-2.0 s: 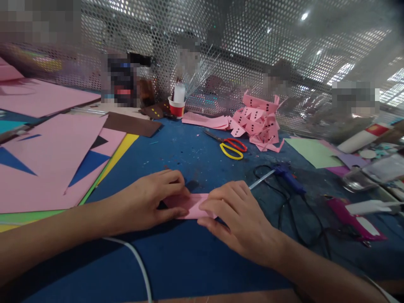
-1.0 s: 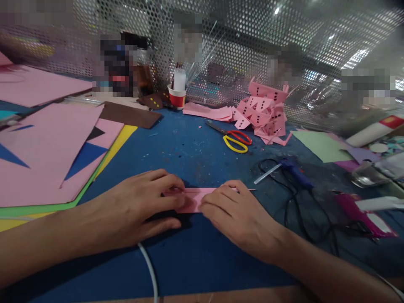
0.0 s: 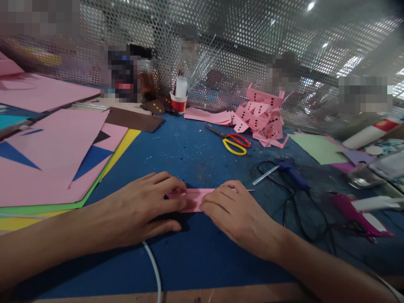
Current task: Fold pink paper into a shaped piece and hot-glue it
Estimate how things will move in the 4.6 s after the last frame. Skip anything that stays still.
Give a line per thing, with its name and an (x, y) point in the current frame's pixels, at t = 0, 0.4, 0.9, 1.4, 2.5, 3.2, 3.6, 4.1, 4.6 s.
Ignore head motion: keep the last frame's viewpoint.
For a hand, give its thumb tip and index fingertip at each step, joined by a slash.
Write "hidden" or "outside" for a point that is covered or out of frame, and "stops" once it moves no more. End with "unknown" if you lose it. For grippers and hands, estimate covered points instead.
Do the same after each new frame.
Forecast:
left hand: (179, 223)/(194, 206) (179, 227)/(193, 209) (178, 226)/(194, 209) (179, 225)/(196, 209) (175, 242)/(197, 215) (175, 241)/(194, 214) (175, 241)/(191, 216) (173, 242)/(192, 215) (168, 241)/(190, 213)
right hand: (211, 213)/(202, 211) (210, 212)/(202, 211) (215, 201)/(207, 199) (225, 193)/(214, 192) (208, 218)/(203, 218) (213, 219)/(210, 218) (217, 219)/(214, 219) (224, 219)/(222, 220) (226, 216)/(219, 216)

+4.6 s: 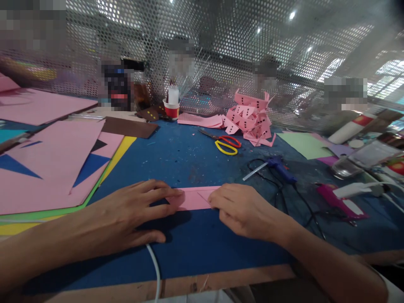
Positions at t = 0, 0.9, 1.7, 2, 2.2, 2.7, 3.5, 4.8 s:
folded pink paper: (193, 199) (193, 198) (194, 198) (192, 200) (191, 201) (190, 190) (176, 164) (171, 156)
left hand: (165, 237)/(184, 210) (174, 236)/(191, 211) (166, 230)/(185, 207) (172, 205)/(183, 192) (170, 197)/(182, 189) (160, 173)/(165, 164) (164, 164)/(170, 144) (167, 154)/(162, 158)
right hand: (218, 211)/(213, 211) (213, 215)/(211, 214) (217, 191)/(211, 188) (213, 189)/(212, 191) (210, 191)/(210, 192) (212, 182)/(212, 184) (204, 153)/(202, 155) (230, 147)/(226, 144)

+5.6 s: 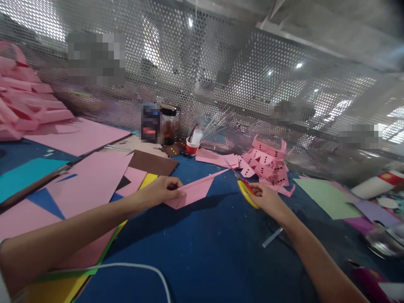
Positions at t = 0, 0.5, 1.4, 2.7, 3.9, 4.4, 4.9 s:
folded pink paper: (191, 192) (191, 191) (190, 178) (196, 190) stops
red and yellow scissors: (245, 187) (243, 224) (233, 231) (225, 239) stops
left hand: (188, 195)/(181, 196) (187, 195)/(181, 194) (188, 183)/(182, 183) (195, 195)/(188, 196) stops
right hand: (246, 196)/(246, 188) (229, 236)/(224, 226) (228, 244)/(229, 242) (215, 250)/(225, 251) (214, 251)/(227, 255) stops

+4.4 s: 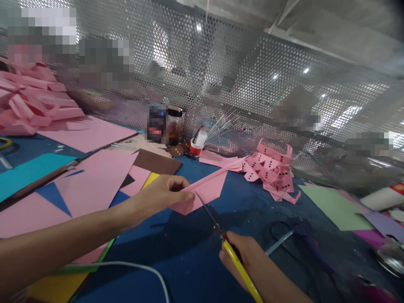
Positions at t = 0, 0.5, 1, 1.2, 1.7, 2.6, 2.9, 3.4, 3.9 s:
folded pink paper: (199, 192) (199, 192) (199, 192) (199, 193) (197, 189) (200, 204) (205, 222) (207, 235) (204, 238)
red and yellow scissors: (227, 242) (227, 243) (227, 242) (227, 242) (227, 243) (241, 199) (245, 199) stops
left hand: (197, 198)/(191, 198) (196, 199)/(189, 199) (197, 197)/(190, 198) (196, 198)/(190, 199) (195, 194)/(188, 195) (199, 209)/(194, 206) (203, 229)/(198, 225) (206, 242)/(202, 238) (206, 239)/(199, 240)
right hand: (215, 255)/(230, 260) (216, 253)/(229, 261) (219, 250)/(230, 261) (218, 247)/(231, 262) (221, 253)/(232, 262) (241, 200)/(241, 199) (225, 240)/(226, 230) (220, 249)/(217, 245) (218, 249)/(214, 246)

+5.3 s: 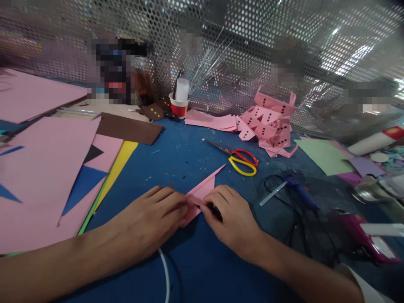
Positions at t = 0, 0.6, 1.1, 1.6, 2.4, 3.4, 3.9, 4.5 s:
left hand: (182, 217)/(187, 216) (181, 218)/(191, 213) (183, 218)/(194, 212) (181, 216)/(196, 211) (181, 217)/(194, 212) (181, 218)/(200, 211) (187, 222)/(197, 210) (187, 222)/(197, 210)

